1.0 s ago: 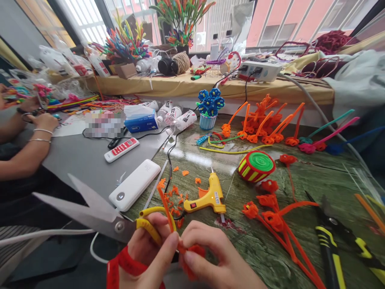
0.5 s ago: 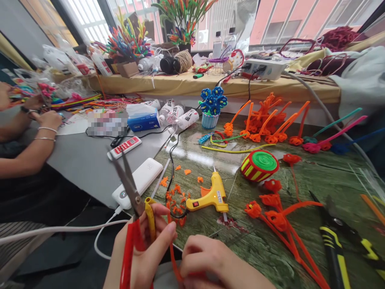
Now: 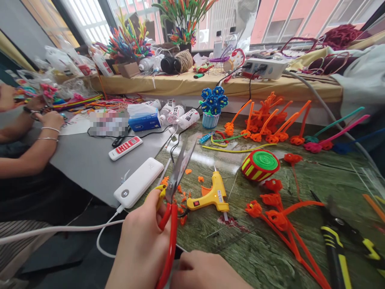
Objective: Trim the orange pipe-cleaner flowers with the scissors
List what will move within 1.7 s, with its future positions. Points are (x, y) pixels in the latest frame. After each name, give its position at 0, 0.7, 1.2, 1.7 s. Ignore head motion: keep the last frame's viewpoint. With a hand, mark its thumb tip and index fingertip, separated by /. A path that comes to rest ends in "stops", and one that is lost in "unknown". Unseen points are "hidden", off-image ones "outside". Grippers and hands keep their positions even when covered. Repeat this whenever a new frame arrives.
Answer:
scissors with red and yellow handles: (170, 195) hidden hidden (156, 208)
orange pipe-cleaner flower: (182, 255) (190, 249) (192, 255) (186, 252)
right hand: outside (195, 270)/(183, 286) (199, 285)/outside (191, 273)/(194, 288)

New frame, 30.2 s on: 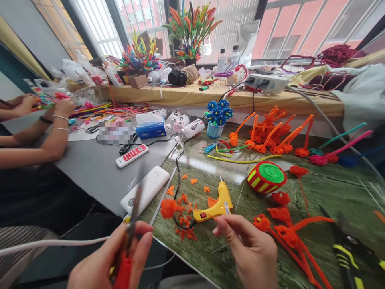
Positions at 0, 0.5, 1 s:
orange pipe-cleaner flower: (172, 209) (164, 192) (175, 193)
right hand: (217, 220)/(214, 226) (203, 222)/(196, 233) (200, 226)/(191, 239)

